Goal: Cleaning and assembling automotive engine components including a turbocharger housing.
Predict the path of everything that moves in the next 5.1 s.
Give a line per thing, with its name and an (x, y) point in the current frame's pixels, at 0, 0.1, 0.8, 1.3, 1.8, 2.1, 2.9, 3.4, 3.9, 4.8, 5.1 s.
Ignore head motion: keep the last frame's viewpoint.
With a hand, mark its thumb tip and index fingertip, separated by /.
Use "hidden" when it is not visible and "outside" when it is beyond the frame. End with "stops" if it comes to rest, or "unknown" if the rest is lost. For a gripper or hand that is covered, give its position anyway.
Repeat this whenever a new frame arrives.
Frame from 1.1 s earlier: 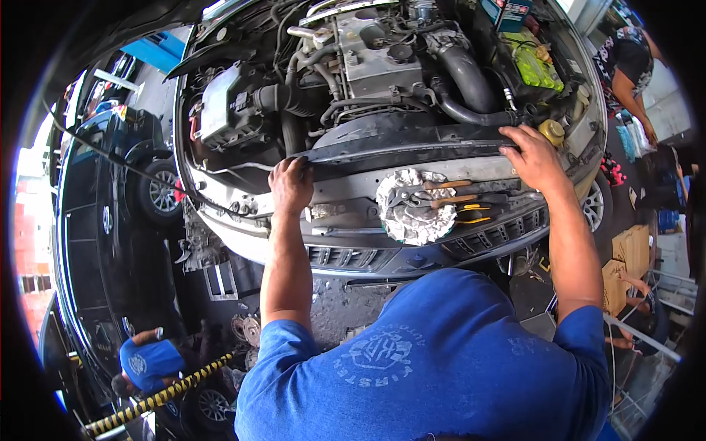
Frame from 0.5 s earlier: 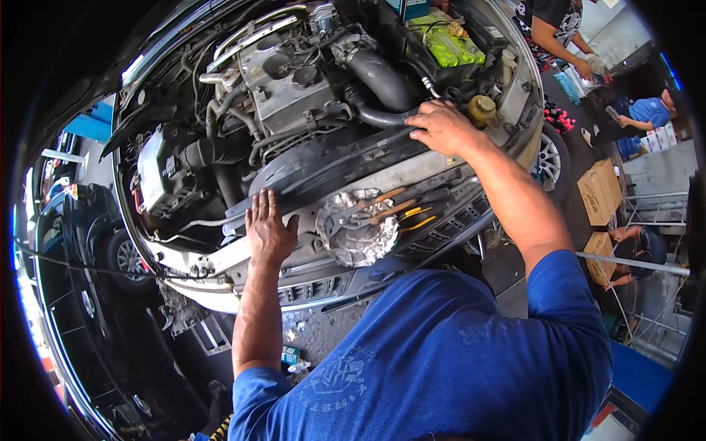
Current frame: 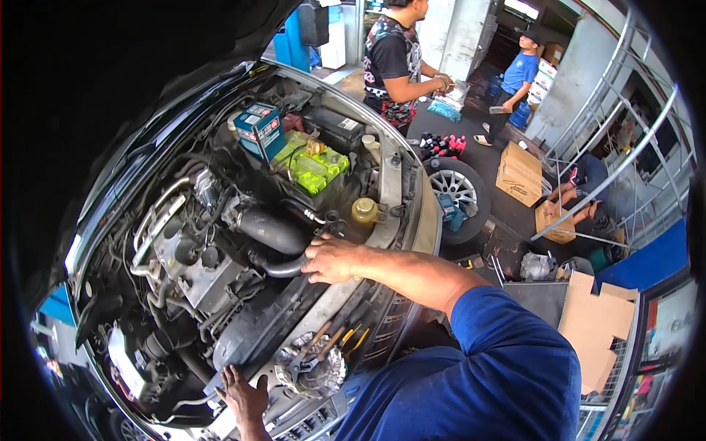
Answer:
thin black rubber overflow hose: (287, 312) (287, 312) hidden hidden (310, 257) (299, 264) (301, 258) stops
left hand: (266, 380)/(229, 366) (273, 366)/(234, 351) (328, 313)/(285, 287) (321, 308)/(287, 287) (318, 236)/(312, 225) (305, 240)/(303, 232) (312, 245)/(307, 239) (316, 245)/(310, 237) (317, 246)/(311, 235) (315, 246)/(309, 242) (317, 247)/(310, 245)
right hand: (316, 283)/(307, 273) (314, 284)/(307, 274) (309, 284)/(309, 274) (318, 267)/(315, 256) (351, 219)/(351, 201) (332, 231)/(330, 210) (335, 232)/(341, 222) (336, 235)/(342, 227) (337, 237)/(341, 228) (338, 233)/(338, 214) (337, 233)/(340, 218)

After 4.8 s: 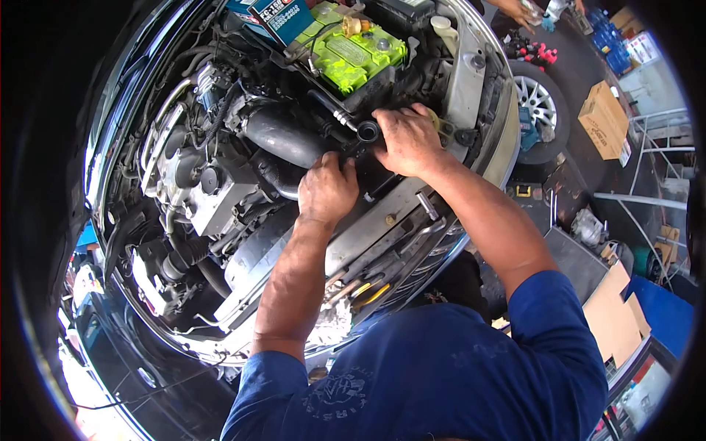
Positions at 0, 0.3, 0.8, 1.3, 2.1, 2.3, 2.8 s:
thin black rubber overflow hose: (330, 176) (330, 177) (332, 176) (321, 213) (279, 260) stops
left hand: (344, 163)/(336, 155) (346, 164)/(339, 158) (348, 164)/(341, 160) (250, 203)/(243, 194) (243, 301)/(242, 294) (244, 301)/(243, 293) (261, 294)/(256, 280)
right hand: (378, 147)/(381, 121) (378, 146)/(384, 126) (379, 144)/(383, 127) (377, 140)/(376, 111) (312, 240)/(301, 231) (312, 240)/(304, 230) (324, 229)/(308, 222)

